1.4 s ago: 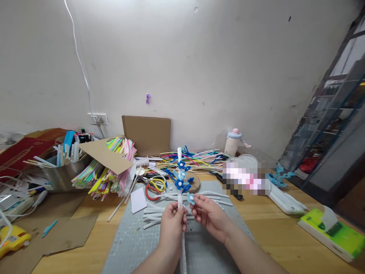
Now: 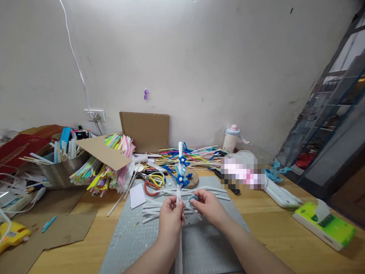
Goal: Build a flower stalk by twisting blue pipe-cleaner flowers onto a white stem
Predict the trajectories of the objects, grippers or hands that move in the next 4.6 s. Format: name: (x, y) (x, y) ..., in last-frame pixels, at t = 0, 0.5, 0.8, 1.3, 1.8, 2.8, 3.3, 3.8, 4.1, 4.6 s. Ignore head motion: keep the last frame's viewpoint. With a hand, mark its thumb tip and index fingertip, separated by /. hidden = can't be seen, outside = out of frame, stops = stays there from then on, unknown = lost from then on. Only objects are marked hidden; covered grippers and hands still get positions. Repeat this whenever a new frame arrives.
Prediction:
light blue pipe-cleaner flower: (193, 199) (189, 195) (194, 191) (190, 195) stops
right hand: (190, 200)/(191, 200) (192, 195)/(190, 197) stops

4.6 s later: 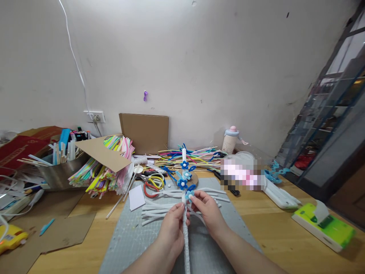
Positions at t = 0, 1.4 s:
right hand: (191, 195)/(191, 197) (193, 200)/(191, 206)

